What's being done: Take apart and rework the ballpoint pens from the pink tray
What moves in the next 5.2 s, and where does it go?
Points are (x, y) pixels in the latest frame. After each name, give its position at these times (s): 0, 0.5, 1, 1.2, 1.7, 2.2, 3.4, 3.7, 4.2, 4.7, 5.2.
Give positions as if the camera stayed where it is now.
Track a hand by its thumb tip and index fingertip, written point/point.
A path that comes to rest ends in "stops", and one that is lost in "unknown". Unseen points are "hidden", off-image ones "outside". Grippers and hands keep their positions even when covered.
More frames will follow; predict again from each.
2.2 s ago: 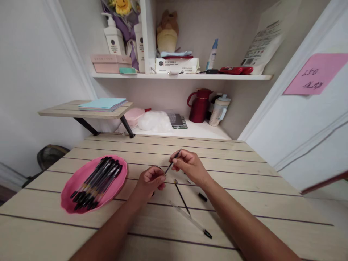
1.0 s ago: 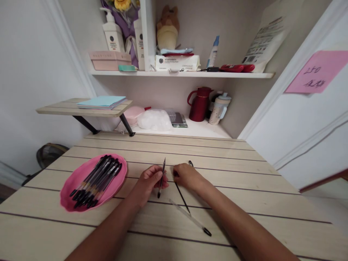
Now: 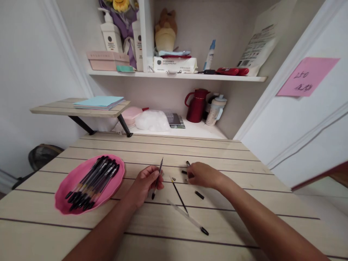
black rubber pen grip: (200, 194) (189, 169) (168, 157) (166, 162) (163, 170) (161, 165) (164, 169) (164, 169) (165, 172) stops
silver pen tip cone: (173, 179) (173, 179) (173, 179) (173, 179) (173, 179) (173, 179) (168, 164) (167, 164) (169, 169) stops
left hand: (160, 173)/(161, 174) (161, 173)/(160, 176) (161, 174)/(161, 176) (162, 175)/(162, 176) (161, 176)/(162, 172) (159, 173)/(161, 167) (163, 174)/(163, 175) (163, 175)/(164, 173) stops
right hand: (192, 183)/(192, 183) (190, 168)/(188, 167) (171, 157)/(170, 153) (167, 161)/(166, 157) (164, 167)/(165, 168) (169, 167)/(169, 165) (168, 165)/(168, 161) (167, 167)/(165, 160) (166, 166)/(175, 172) (169, 169)/(171, 172) (170, 170)/(169, 171)

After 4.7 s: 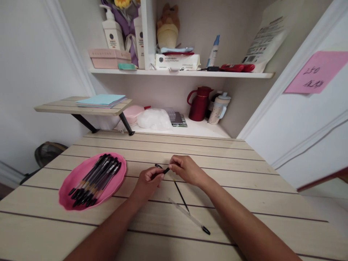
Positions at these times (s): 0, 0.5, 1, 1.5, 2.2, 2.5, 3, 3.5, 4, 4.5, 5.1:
clear pen barrel with black end: (158, 175) (158, 175) (158, 175) (159, 174) (106, 168) (124, 169) (156, 182) (160, 181) (160, 179) stops
black rubber pen grip: (166, 170) (166, 170) (166, 171) (165, 168) (112, 152) (128, 150) (163, 165) (167, 167) (167, 167) (168, 168) (166, 170)
silver pen tip cone: (170, 167) (171, 167) (170, 167) (169, 165) (114, 146) (129, 144) (165, 160) (169, 162) (171, 162) hidden hidden
clear pen cap with black clip: hidden hidden hidden hidden hidden hidden (191, 165) (194, 154) (179, 152) (175, 158) (171, 164)
left hand: (165, 175)/(167, 173) (165, 176)/(167, 174) (165, 175)/(166, 173) (163, 174)/(165, 174) (112, 158)/(112, 157) (128, 158)/(130, 158) (161, 175)/(162, 172) (164, 176)/(164, 173) stops
right hand: (170, 167)/(172, 170) (171, 168)/(170, 170) (172, 168)/(170, 168) (175, 159)/(173, 161) (176, 162)/(176, 166) (177, 163)/(176, 167) (190, 161)/(190, 162) (192, 158)/(192, 160) (178, 152)/(179, 152) (172, 158)/(174, 157) (168, 164)/(169, 165)

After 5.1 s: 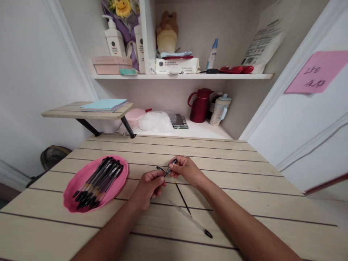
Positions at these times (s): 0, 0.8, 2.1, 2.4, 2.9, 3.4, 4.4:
clear pen barrel with black end: (162, 179) (155, 170) (92, 173) stops
black rubber pen grip: (167, 172) (161, 165) hidden hidden hidden hidden hidden
clear pen cap with black clip: (172, 166) (165, 160) (99, 161) stops
clear pen barrel with black end: (191, 219) (191, 219) (191, 219) (187, 216) (177, 196) (157, 185) (164, 185)
black ink refill: (183, 198) (183, 198) (183, 198) (183, 198) (183, 198) (183, 198) (186, 153)
left hand: (165, 178)/(166, 176) (157, 172)/(160, 169) (143, 189)/(148, 187) (166, 219)/(167, 228) (178, 192)/(180, 190) (160, 172)/(162, 174) (167, 182)/(173, 178)
right hand: (169, 166)/(170, 167) (172, 161)/(170, 158) (195, 194)/(197, 199) (195, 226)/(201, 222) (185, 205)/(188, 212) (178, 190)/(181, 189) (188, 150)/(185, 148)

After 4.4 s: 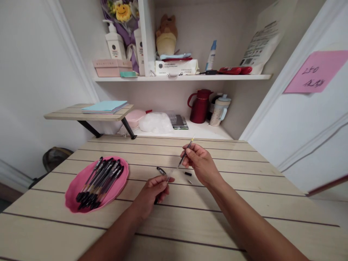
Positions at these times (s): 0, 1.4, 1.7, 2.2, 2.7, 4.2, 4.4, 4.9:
clear pen barrel with black end: (164, 186) (164, 187) (164, 189) (161, 184) (161, 184) (161, 184) (155, 180) (149, 178)
black ink refill: (185, 154) (188, 155) (180, 164) (162, 168) (165, 169) (171, 166) (162, 162) (154, 158)
black rubber pen grip: (188, 173) (188, 173) (188, 173) (188, 173) (181, 161) (167, 172) (160, 168) (152, 164)
left hand: (167, 183)/(173, 179) (168, 186)/(173, 180) (169, 186)/(174, 180) (163, 179)/(168, 174) (162, 177)/(169, 174) (165, 180)/(168, 184) (156, 173)/(162, 181) (151, 170)/(156, 178)
right hand: (187, 150)/(184, 148) (187, 154)/(181, 160) (179, 163)/(175, 168) (187, 167)/(187, 169) (182, 162)/(180, 159) (166, 176)/(170, 180) (171, 171)/(169, 167) (188, 170)/(189, 172)

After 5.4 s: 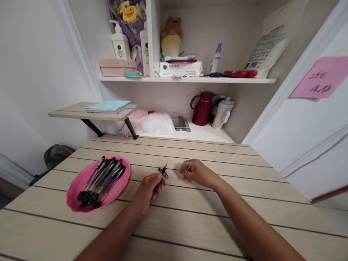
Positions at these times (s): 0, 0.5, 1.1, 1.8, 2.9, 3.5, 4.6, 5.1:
black rubber pen grip: (164, 170) (167, 174) (169, 176) (168, 174) (167, 174) (166, 175) (160, 167) (165, 172)
silver pen tip cone: (188, 169) (174, 166) (173, 171) (171, 170) (170, 170) (169, 169) (161, 162) (168, 167)
clear pen cap with black clip: (164, 173) (164, 173) (164, 173) (164, 173) (164, 173) (164, 173) (169, 163) (173, 155)
left hand: (162, 175)/(165, 185) (165, 177)/(167, 188) (167, 179)/(169, 191) (165, 179)/(168, 188) (165, 179)/(167, 188) (164, 179)/(167, 188) (159, 173)/(163, 181) (163, 176)/(166, 185)
right hand: (186, 176)/(181, 176) (175, 167)/(168, 161) (175, 173)/(166, 166) (171, 171)/(169, 171) (170, 174)/(169, 172) (169, 173)/(167, 170) (172, 166)/(168, 165) (172, 157)/(174, 157)

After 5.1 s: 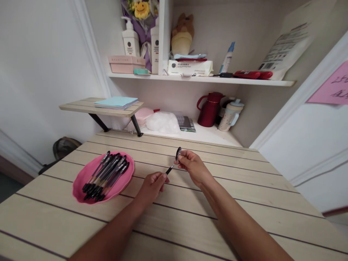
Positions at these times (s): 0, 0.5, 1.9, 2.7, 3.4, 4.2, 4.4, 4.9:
clear pen barrel with black end: (162, 179) (162, 179) (161, 177) (113, 167) hidden hidden hidden hidden
clear pen cap with black clip: (178, 154) (177, 157) (171, 165) (125, 158) hidden hidden hidden hidden
bunch of black ballpoint pens: (107, 176) (107, 176) (107, 176) (107, 176) (106, 177) (111, 171) (111, 170) (103, 180)
left hand: (167, 175)/(169, 183) (167, 175)/(169, 183) (166, 178)/(171, 179) (119, 166)/(122, 168) (115, 166)/(103, 155) (115, 178)/(107, 159) (115, 178)/(108, 158) (147, 191)/(155, 184)
right hand: (177, 156)/(179, 157) (176, 158)/(177, 155) (169, 166)/(168, 164) (166, 202)/(166, 206) (166, 202)/(164, 205) (166, 201)/(162, 204) (166, 202)/(162, 203) (169, 214)/(164, 213)

